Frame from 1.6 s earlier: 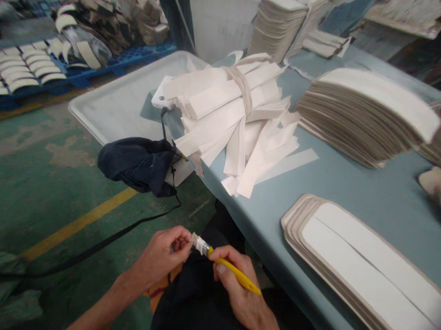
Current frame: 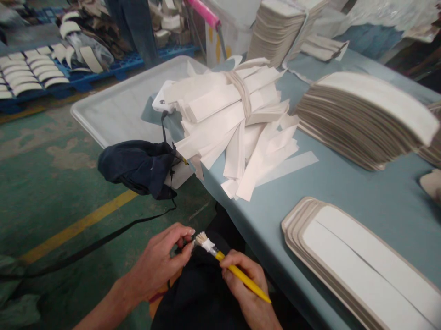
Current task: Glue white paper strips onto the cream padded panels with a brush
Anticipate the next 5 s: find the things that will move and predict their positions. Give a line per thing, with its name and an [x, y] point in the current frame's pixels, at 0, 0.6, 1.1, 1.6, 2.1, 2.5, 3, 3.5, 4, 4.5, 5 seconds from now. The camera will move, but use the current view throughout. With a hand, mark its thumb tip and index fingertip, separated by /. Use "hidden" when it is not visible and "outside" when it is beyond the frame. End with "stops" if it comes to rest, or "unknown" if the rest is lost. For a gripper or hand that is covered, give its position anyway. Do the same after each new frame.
yellow-handled glue brush: [232, 268] [230, 269] [236, 266] [233, 270] [232, 269] [228, 270] [239, 266] [229, 273] [225, 274] [220, 277] [244, 259]
left hand: [187, 242]/[193, 238] [190, 244]/[197, 245] [180, 237]/[184, 240] [193, 246]/[200, 248] [195, 247]/[198, 254] [189, 243]/[188, 254] [189, 244]/[192, 246] [190, 239]/[191, 240] [191, 243]/[191, 245] [184, 246]/[185, 247] [187, 232]/[182, 238]
right hand: [222, 270]/[219, 272] [223, 272]/[216, 273] [227, 270]/[223, 273] [225, 270]/[219, 274] [226, 273]/[217, 275] [225, 274]/[217, 278] [232, 271]/[228, 273] [221, 274]/[215, 282] [217, 274]/[208, 283] [216, 282]/[205, 287] [245, 256]/[240, 259]

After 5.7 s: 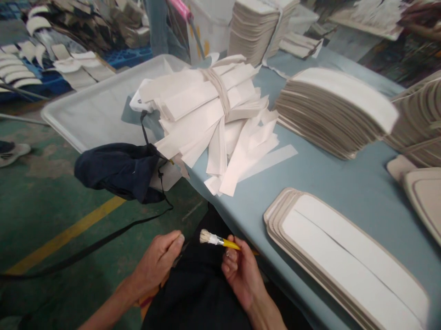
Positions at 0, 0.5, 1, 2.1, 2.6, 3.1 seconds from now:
yellow-handled glue brush: [229, 244] [228, 243] [226, 241] [237, 247] [243, 247] [236, 246]
left hand: [185, 237]/[172, 256] [185, 236]/[169, 253] [182, 239]/[182, 239] [180, 235]/[178, 233] [170, 226]/[161, 250] [175, 236]/[165, 247]
right hand: [234, 236]/[230, 239] [234, 232]/[228, 238] [233, 233]/[220, 236] [243, 241]/[226, 244] [248, 241]/[231, 243] [239, 239]/[223, 243]

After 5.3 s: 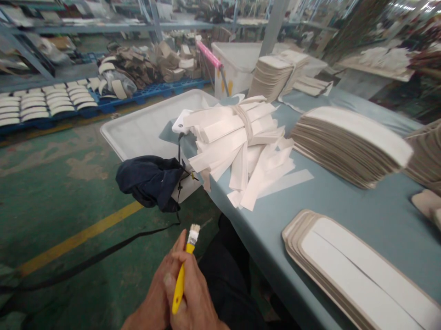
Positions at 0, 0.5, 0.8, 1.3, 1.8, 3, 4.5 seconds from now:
yellow-handled glue brush: [185, 268] [206, 254] [206, 257] [205, 256] [202, 248] [199, 251] [201, 240]
left hand: [182, 261]/[191, 245] [183, 250]/[188, 244] [187, 246]/[190, 255] [185, 243]/[178, 257] [188, 254]/[181, 248] [180, 239]/[182, 232] [180, 266]/[190, 237]
right hand: [166, 289]/[171, 261] [202, 251]/[194, 245] [199, 256]/[190, 248] [189, 258]/[187, 249] [194, 238]/[196, 261] [183, 248]/[179, 254] [182, 238]/[185, 234]

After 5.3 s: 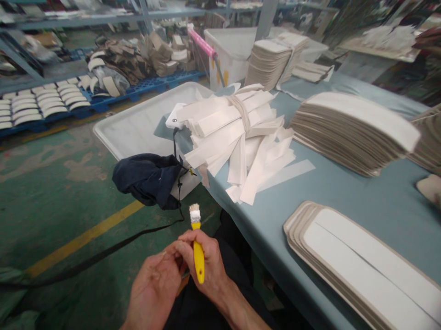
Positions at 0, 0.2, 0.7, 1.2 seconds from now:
yellow-handled glue brush: [198, 244] [200, 241] [208, 240] [200, 242]
left hand: [169, 251]/[182, 245] [169, 251]/[184, 241] [172, 254]/[183, 240] [161, 241]/[181, 237]
right hand: [177, 244]/[178, 247] [186, 236]/[178, 241] [197, 229]/[193, 246] [182, 240]/[179, 237]

